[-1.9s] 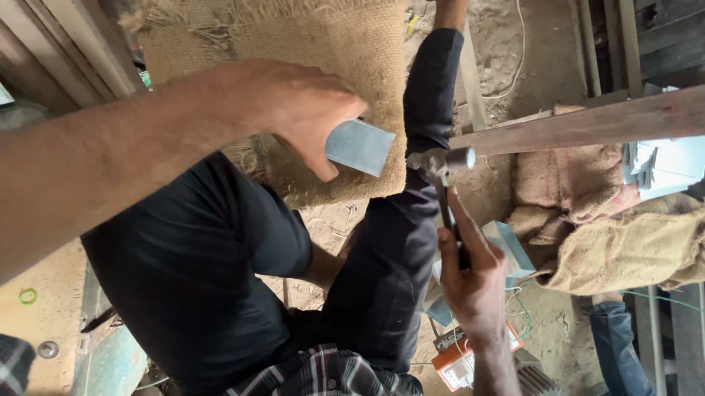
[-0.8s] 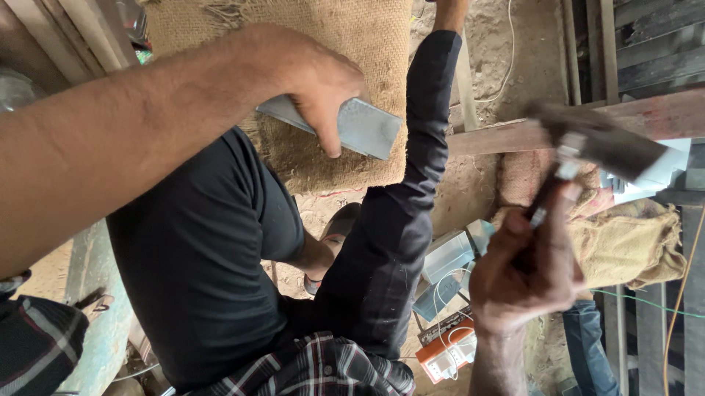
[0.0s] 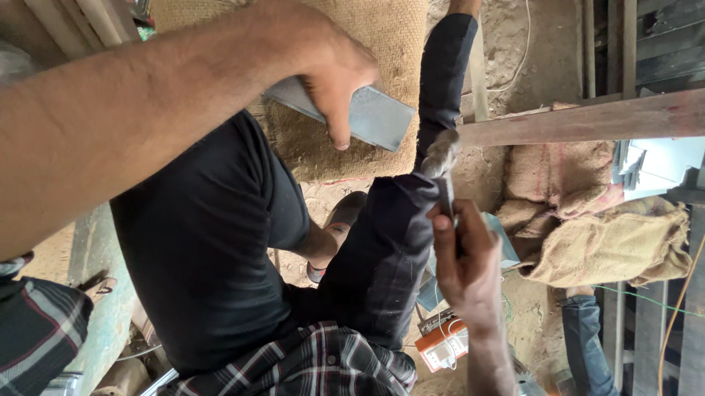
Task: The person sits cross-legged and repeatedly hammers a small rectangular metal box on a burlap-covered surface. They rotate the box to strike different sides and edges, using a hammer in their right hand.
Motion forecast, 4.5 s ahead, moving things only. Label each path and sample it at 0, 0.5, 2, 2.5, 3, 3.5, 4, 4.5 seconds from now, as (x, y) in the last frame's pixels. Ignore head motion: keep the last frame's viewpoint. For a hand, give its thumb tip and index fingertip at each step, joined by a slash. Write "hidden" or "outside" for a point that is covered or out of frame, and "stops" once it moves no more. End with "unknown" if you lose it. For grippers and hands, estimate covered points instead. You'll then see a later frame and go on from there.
rectangular metal box: (355, 111) (352, 112) (366, 97) (373, 99) (381, 88) (397, 112) (467, 35) (407, 81)
ball-peen hammer: (444, 181) (450, 185) (662, 270) (647, 176) (468, 157) (454, 183) (401, 190) (401, 186)
left hand: (335, 152)/(347, 100) (334, 152)/(350, 95) (368, 92)/(357, 42) (376, 94)/(366, 67) (376, 84)/(364, 52) (406, 130)/(375, 88) (391, 131)/outside (401, 130)/(415, 1)
right hand: (442, 216)/(432, 221) (406, 231)/(431, 215) (605, 253)/(576, 219) (597, 212)/(548, 200) (463, 177)/(465, 154) (447, 213)/(422, 230) (398, 230)/(406, 209) (407, 211)/(408, 204)

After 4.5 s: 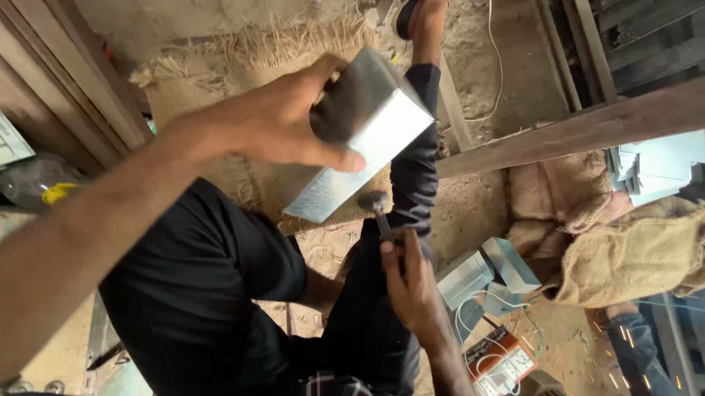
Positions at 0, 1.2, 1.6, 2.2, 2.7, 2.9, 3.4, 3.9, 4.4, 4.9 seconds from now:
rectangular metal box: (355, 134) (315, 154) (314, 153) (323, 146) (328, 152) (347, 161) (344, 131) (329, 134) (326, 135) (322, 138)
ball-peen hammer: (381, 221) (418, 223) (433, 225) (417, 237) (385, 222) (429, 216) (433, 216) (481, 173) (447, 183) (418, 191)
left hand: (354, 176)/(352, 70) (319, 148)/(311, 109) (314, 146)/(319, 109) (315, 141)/(312, 111) (323, 160)/(318, 125) (354, 175)/(322, 128) (365, 188)/(285, 95) (358, 171)/(277, 112) (358, 175)/(274, 112) (358, 173)/(271, 112)
right hand: (388, 244)/(392, 236) (415, 244)/(410, 247) (422, 250)/(424, 238) (408, 259)/(407, 244) (392, 243)/(395, 228) (419, 238)/(416, 244) (430, 246)/(431, 230) (497, 221)/(480, 197) (465, 216)/(458, 184) (435, 213)/(431, 179)

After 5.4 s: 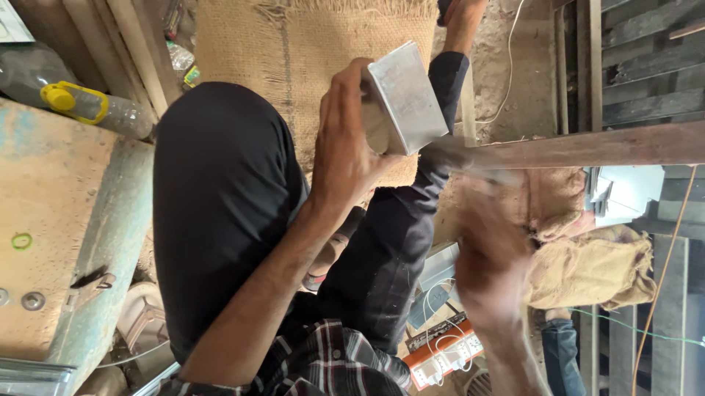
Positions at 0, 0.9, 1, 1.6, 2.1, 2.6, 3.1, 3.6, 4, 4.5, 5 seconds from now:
rectangular metal box: (402, 100) (395, 153) (393, 152) (350, 109) (350, 104) (389, 108) (406, 123) (396, 108) (402, 113) stops
ball-peen hammer: (474, 176) (482, 207) (480, 205) (486, 171) (456, 132) (473, 184) (467, 132) (461, 111) (461, 118) (487, 141) (472, 185)
left hand: (412, 151)/(364, 60) (408, 146)/(377, 85) (404, 143)/(377, 85) (390, 143)/(374, 47) (385, 138)/(376, 51) (408, 156)/(389, 56) (416, 158)/(385, 70) (404, 163)/(368, 64) (418, 137)/(370, 58) (434, 98)/(397, 79) (437, 98)/(396, 84)
right hand: (475, 218)/(468, 192) (467, 236)/(495, 204) (466, 234)/(493, 202) (483, 197)/(494, 167) (478, 175)/(468, 148) (453, 196)/(452, 178) (457, 161)/(434, 147) (440, 137)/(434, 146) (442, 142)/(437, 151) (477, 177)/(469, 143) (494, 225)/(508, 210)

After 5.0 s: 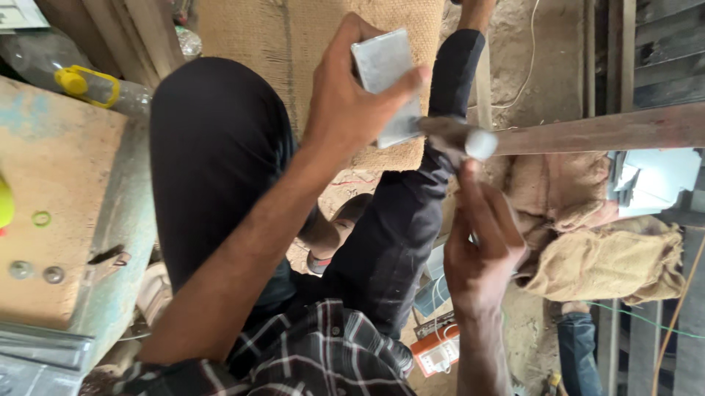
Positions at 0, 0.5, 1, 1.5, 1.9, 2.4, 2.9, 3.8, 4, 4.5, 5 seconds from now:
rectangular metal box: (388, 88) (387, 95) (391, 90) (397, 63) (372, 132) (368, 126) (369, 126) (363, 133) (361, 128) (367, 131) (378, 131)
ball-peen hammer: (463, 163) (497, 191) (509, 139) (494, 158) (489, 158) (507, 101) (496, 77) (419, 70) (496, 28) (484, 104) (464, 155)
left hand: (427, 69)/(385, 54) (420, 156)/(363, 28) (404, 143)/(363, 35) (422, 131)/outside (399, 122)/(351, 67) (387, 112)/(366, 67) (388, 112)/(367, 64) (389, 112)/(363, 61) (389, 114)/(362, 63) (387, 111)/(357, 61) (403, 121)/(380, 60)
right hand: (485, 205)/(498, 189) (484, 215)/(506, 189) (509, 169)/(526, 138) (492, 187)/(509, 155) (485, 185)/(503, 150) (497, 128)/(489, 107) (486, 119)/(469, 103) (455, 97)/(437, 67) (495, 78)/(494, 37) (480, 130)/(493, 96) (462, 177)/(475, 148)

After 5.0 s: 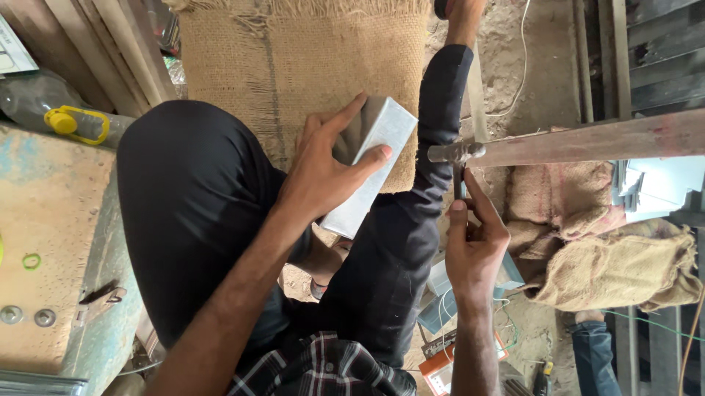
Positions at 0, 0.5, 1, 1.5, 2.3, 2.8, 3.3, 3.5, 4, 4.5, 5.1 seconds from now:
rectangular metal box: (367, 165) (343, 103) (346, 105) (339, 102) (360, 97) (367, 96) (366, 96) (366, 91) (367, 95) (369, 95) (369, 102)
ball-peen hammer: (458, 180) (453, 175) (533, 137) (550, 134) (472, 202) (520, 161) (459, 136) (564, 155) (444, 144) (564, 186) (439, 183)
left hand: (391, 154)/(364, 93) (378, 150)/(383, 62) (391, 145)/(382, 64) (390, 143)/(376, 60) (398, 145)/(300, 58) (394, 148)/(320, 66) (390, 151)/(320, 64) (389, 147)/(316, 62) (391, 152)/(317, 66) stops
right hand: (457, 203)/(468, 172) (456, 201)/(464, 167) (500, 165)/(517, 135) (522, 171)/(555, 145) (473, 234)/(485, 202) (470, 182)/(461, 143) (475, 183)/(461, 147) (537, 188)/(559, 148) (485, 187)/(500, 150) (533, 216)/(542, 187) (454, 216)/(451, 196)

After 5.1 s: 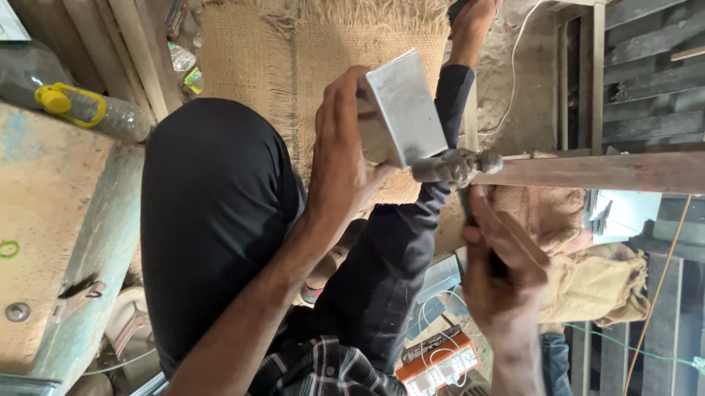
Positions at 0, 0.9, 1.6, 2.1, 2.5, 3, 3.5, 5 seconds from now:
rectangular metal box: (401, 110) (409, 156) (394, 164) (393, 166) (397, 166) (399, 169) (404, 174) (392, 151)
ball-peen hammer: (465, 195) (525, 199) (499, 145) (501, 132) (547, 130) (517, 147) (501, 195) (502, 205)
left hand: (410, 166)/(362, 70) (426, 187)/(376, 97) (405, 158)/(386, 120) (405, 158)/(389, 117) (409, 159)/(391, 117) (409, 162)/(389, 116) (409, 165)/(393, 118) (407, 164)/(419, 120)
right hand: (475, 228)/(478, 208) (513, 228)/(542, 194) (504, 182)/(513, 151) (498, 168)/(495, 142) (518, 157)/(523, 120) (515, 176)/(528, 142) (500, 213)/(514, 184) (500, 222)/(514, 198)

